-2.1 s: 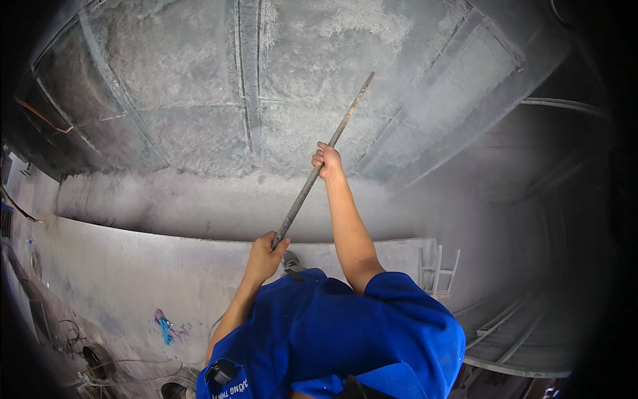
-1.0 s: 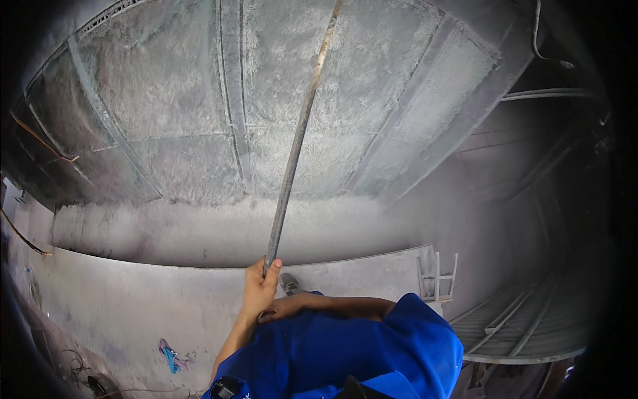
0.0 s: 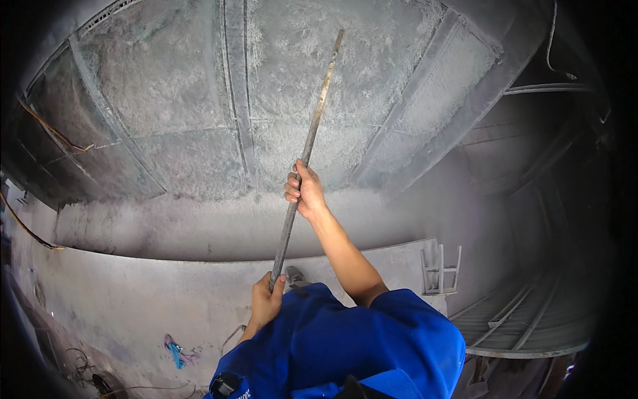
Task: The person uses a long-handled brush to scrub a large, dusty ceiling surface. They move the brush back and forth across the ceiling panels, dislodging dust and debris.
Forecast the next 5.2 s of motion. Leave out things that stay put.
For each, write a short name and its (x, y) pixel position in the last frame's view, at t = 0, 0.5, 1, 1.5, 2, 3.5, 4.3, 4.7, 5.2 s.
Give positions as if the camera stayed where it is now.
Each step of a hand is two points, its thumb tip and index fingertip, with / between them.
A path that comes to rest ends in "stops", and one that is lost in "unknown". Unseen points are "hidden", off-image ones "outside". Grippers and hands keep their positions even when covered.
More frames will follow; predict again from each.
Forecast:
long metal air wand with hose: (306, 158) (307, 160) (362, 134) (373, 135) (356, 168) (260, 205) (262, 54) (366, 39) (447, 58)
left hand: (282, 275)/(278, 289) (278, 269)/(272, 287) (325, 213)/(313, 228) (337, 205)/(324, 220) (327, 227)/(316, 240) (259, 292)/(259, 308) (257, 185)/(256, 207) (330, 111)/(313, 135) (431, 83)/(412, 101)
right hand: (299, 160)/(295, 170) (300, 160)/(297, 168) (363, 116)/(359, 121) (373, 119)/(369, 124) (353, 157)/(351, 161) (250, 209)/(252, 216) (260, 31)/(274, 21) (369, 17)/(388, 13) (449, 53)/(456, 53)

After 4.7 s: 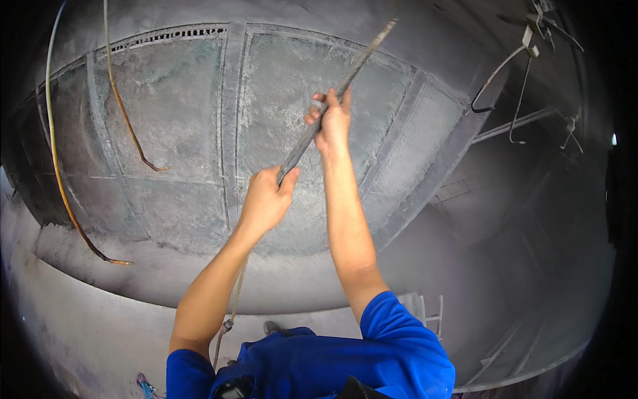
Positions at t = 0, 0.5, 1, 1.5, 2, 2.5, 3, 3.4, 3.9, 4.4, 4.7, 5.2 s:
long metal air wand with hose: (327, 112) (398, 119) (440, 118) (431, 132) (319, 255) (288, 284) (282, 284) (282, 286) (301, 289) (315, 284) (319, 281) (311, 280)
left hand: (296, 169)/(284, 188) (381, 143)/(367, 160) (430, 136)/(419, 146) (417, 157)/(405, 167) (328, 323)/(330, 338) (302, 335)/(310, 340) (299, 330)/(307, 334) (290, 334)/(299, 338) (297, 334)/(304, 340) (306, 325)/(310, 332) (317, 315)/(319, 323) (315, 292)/(318, 299)
right hand: (332, 92)/(349, 86) (400, 115)/(409, 113) (441, 114)/(448, 112) (433, 127)/(436, 123) (312, 244)/(314, 246) (282, 272)/(286, 273) (276, 274)/(282, 274) (277, 275)/(283, 275) (301, 276)/(306, 276) (320, 272)/(323, 273) (323, 271)/(326, 272) (315, 279)/(317, 280)

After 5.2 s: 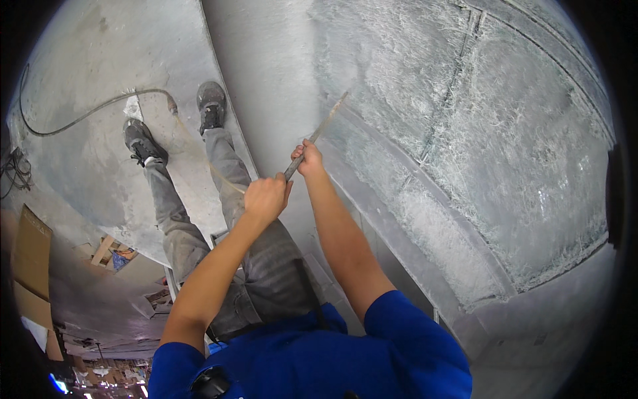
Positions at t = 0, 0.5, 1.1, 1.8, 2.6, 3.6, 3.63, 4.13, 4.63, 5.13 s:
long metal air wand with hose: (308, 146) (309, 123) (296, 87) (306, 116) (323, 179) (331, 138) (333, 143) (329, 232) (333, 247) (341, 218)
left hand: (291, 183)/(277, 186) (295, 153)/(284, 156) (277, 140)/(267, 147) (209, 226)/(205, 220) (238, 241)/(233, 242) (252, 243)/(244, 234) (251, 247)/(242, 238) (238, 298)/(229, 294) (273, 294)/(272, 283) (315, 254)/(311, 248)
right hand: (304, 139)/(303, 144) (304, 123)/(304, 124) (289, 88)/(291, 83) (335, 73)/(331, 84) (345, 148)/(347, 157) (341, 106)/(339, 117) (345, 110)/(342, 121) (356, 189)/(350, 200) (344, 219)/(340, 226) (336, 203)/(333, 205)

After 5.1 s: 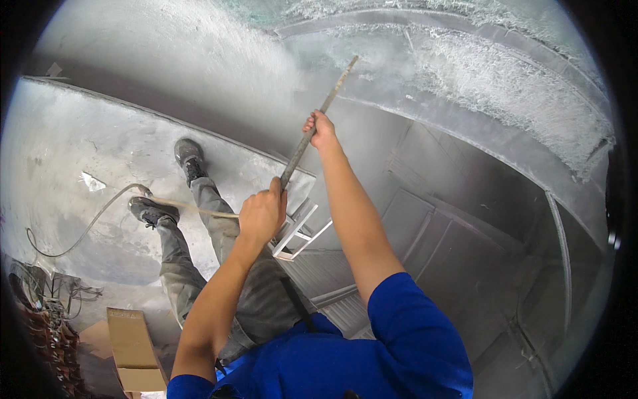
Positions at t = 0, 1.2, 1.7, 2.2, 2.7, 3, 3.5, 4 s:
long metal air wand with hose: (316, 122) (367, 154) (477, 229) (506, 249) (517, 244) (494, 230) (431, 202) (377, 183)
left hand: (284, 195)/(274, 188) (215, 256)/(212, 236) (264, 324)/(263, 301) (291, 338)/(294, 319) (366, 350)/(377, 328) (353, 353)/(354, 331) (310, 328)/(302, 312) (290, 294)/(277, 288)
right hand: (315, 110)/(312, 116) (371, 120)/(364, 125) (540, 155)/(522, 151) (546, 188)/(533, 184) (545, 184)/(536, 178) (514, 161)/(504, 156) (436, 134)/(425, 135) (364, 132)/(355, 137)

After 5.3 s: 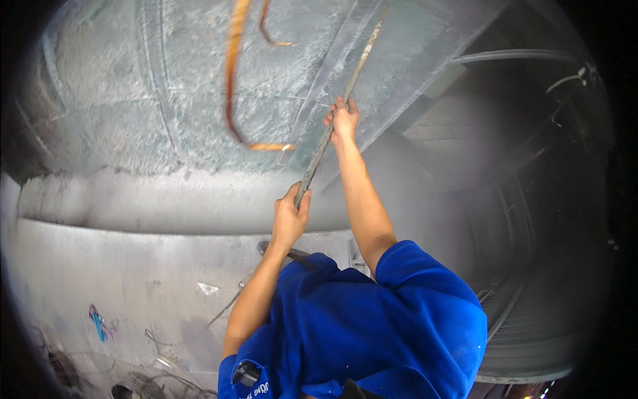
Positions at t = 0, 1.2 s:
long metal air wand with hose: (337, 117) (143, 190)
left hand: (307, 194)/(303, 188) (149, 255)/(152, 259)
right hand: (337, 100)/(338, 98) (147, 184)/(149, 184)

